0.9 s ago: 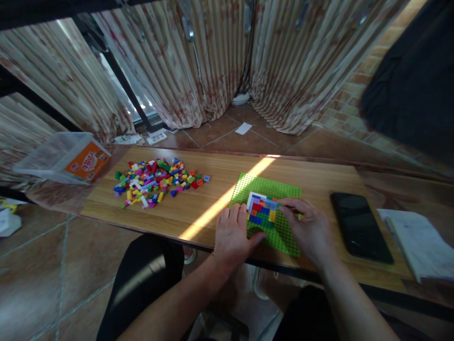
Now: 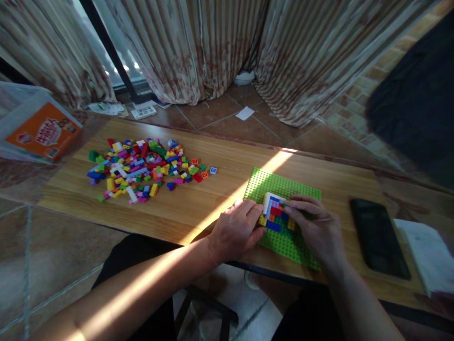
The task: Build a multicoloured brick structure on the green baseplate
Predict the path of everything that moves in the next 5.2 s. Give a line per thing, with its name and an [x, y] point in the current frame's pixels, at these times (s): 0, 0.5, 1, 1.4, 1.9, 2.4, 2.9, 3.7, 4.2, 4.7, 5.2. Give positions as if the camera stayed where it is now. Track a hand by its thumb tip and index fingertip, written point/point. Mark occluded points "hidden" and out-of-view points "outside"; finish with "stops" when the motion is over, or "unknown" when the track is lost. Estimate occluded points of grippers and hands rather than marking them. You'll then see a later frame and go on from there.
small green brick: [282, 205] [282, 205] [286, 204] [289, 205] [287, 202] [290, 203] [288, 208] [289, 208] [289, 210] [293, 207] [287, 207]
right hand: [285, 207]/[285, 204] [284, 210]/[284, 204] [289, 206]/[288, 204] [290, 209]/[290, 203] [287, 206]/[288, 201] [294, 208]/[285, 205] [303, 212]/[287, 212] [294, 217]/[291, 214] [292, 216]/[291, 213] [296, 211]/[294, 209] [293, 213]/[286, 208]

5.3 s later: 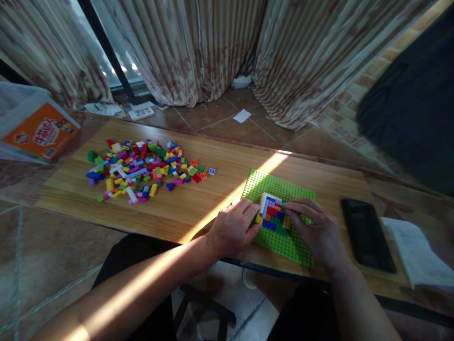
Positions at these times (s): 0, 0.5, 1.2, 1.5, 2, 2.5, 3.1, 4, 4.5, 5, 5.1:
left hand: [261, 227]/[260, 209] [262, 227]/[260, 210] [262, 227]/[261, 211] [262, 227]/[260, 211] [262, 227]/[260, 211] [262, 227]/[260, 211] [261, 227]/[260, 211] [248, 212]/[258, 203] [228, 188]/[232, 179] [164, 191]/[170, 186] [166, 193]/[172, 186]
right hand: [288, 212]/[281, 208] [286, 212]/[280, 208] [284, 211]/[277, 204] [287, 209]/[285, 201] [284, 205]/[289, 197] [281, 205]/[285, 198] [280, 205]/[284, 198] [286, 192]/[282, 191] [259, 211]/[270, 188] stops

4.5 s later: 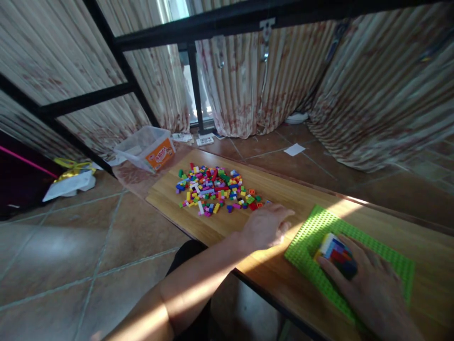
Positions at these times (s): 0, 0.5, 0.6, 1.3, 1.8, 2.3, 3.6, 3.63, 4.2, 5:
small dark blue brick: [230, 208] [229, 207] [230, 207] [297, 233] [331, 264] [317, 251] hidden hidden hidden [314, 247]
left hand: [288, 223]/[293, 215] [227, 209]/[232, 206] [228, 211]/[233, 207] [294, 236]/[294, 237] [333, 271]/[338, 263] [319, 259]/[323, 254] [312, 252]/[316, 253] [312, 253]/[316, 253] [311, 253]/[319, 253] [314, 250]/[327, 239]
right hand: [321, 259]/[337, 237] [322, 259]/[335, 237] [321, 258]/[336, 237] [347, 260]/[348, 247] [342, 272]/[337, 267] [345, 272]/[336, 262] [324, 250]/[315, 249] [324, 250]/[316, 249] [329, 248]/[324, 250] [329, 250]/[321, 246]

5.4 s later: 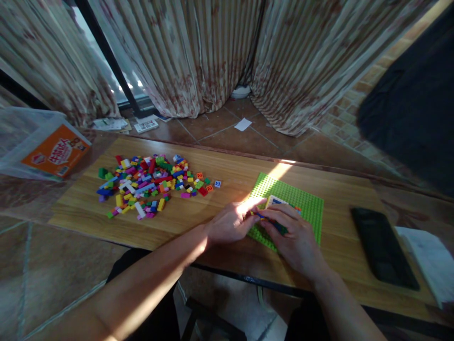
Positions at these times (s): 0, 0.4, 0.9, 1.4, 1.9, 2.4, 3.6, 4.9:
small dark blue brick: [258, 214] [262, 216] [237, 228] [227, 218] [213, 203] stops
light blue square brick: [218, 184] [218, 184] [220, 187] [235, 191] [235, 198] [222, 197] stops
orange square brick: [210, 188] [210, 188] hidden hidden hidden [207, 189] [266, 229] [261, 217]
left hand: [260, 219]/[267, 200] [254, 210]/[260, 197] [218, 188]/[220, 188] [235, 193]/[239, 192] [234, 201]/[235, 201] [209, 192]/[211, 187] [245, 225]/[243, 229] [257, 220]/[258, 215]
right hand: [263, 222]/[258, 214] [265, 221]/[261, 216] [241, 230]/[236, 227] [232, 221]/[228, 216] [236, 222]/[231, 222] [238, 226]/[232, 226] [267, 231]/[269, 227] [264, 220]/[265, 217]

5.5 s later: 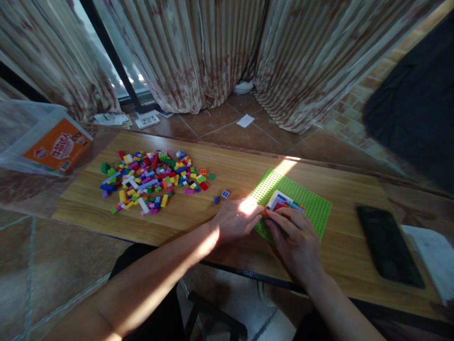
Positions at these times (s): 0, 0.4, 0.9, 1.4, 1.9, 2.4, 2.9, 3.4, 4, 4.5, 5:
light blue square brick: [226, 194] [226, 194] [226, 194] [226, 194] [226, 194] [228, 195] [261, 220] [270, 216] [275, 208] stops
left hand: [262, 217]/[262, 213] [261, 217]/[262, 214] [262, 216]/[262, 213] [260, 207]/[260, 206] [239, 196]/[247, 183] [228, 197]/[235, 197] [269, 216]/[271, 217] [266, 213]/[266, 209] [259, 216]/[265, 202] stops
right hand: [270, 222]/[267, 212] [270, 223]/[265, 212] [285, 214]/[280, 203] [302, 201]/[294, 199] [298, 198]/[291, 197] [293, 195]/[287, 195] [266, 228]/[265, 214] [273, 221]/[270, 213] [273, 211]/[279, 208] [280, 210]/[282, 208] [281, 207]/[280, 208]

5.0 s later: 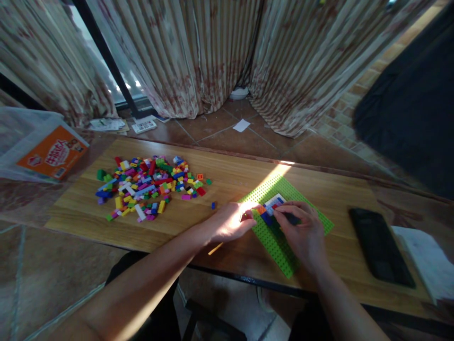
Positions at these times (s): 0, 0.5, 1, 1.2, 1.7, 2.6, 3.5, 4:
red brick: [201, 191] [201, 191] [201, 191] [201, 191] [201, 191] [261, 223] [288, 212] [284, 207]
left hand: [257, 223]/[262, 207] [257, 224]/[262, 208] [257, 225]/[263, 209] [252, 220]/[260, 209] [199, 195]/[209, 196] [266, 222]/[265, 214] [259, 220]/[262, 213] [258, 222]/[262, 213]
right hand: [277, 211]/[275, 213] [275, 210]/[274, 211] [273, 209]/[275, 214] [272, 210]/[274, 214] [281, 202]/[279, 202] [260, 229]/[261, 218] [288, 216]/[288, 200] [285, 208]/[285, 203]

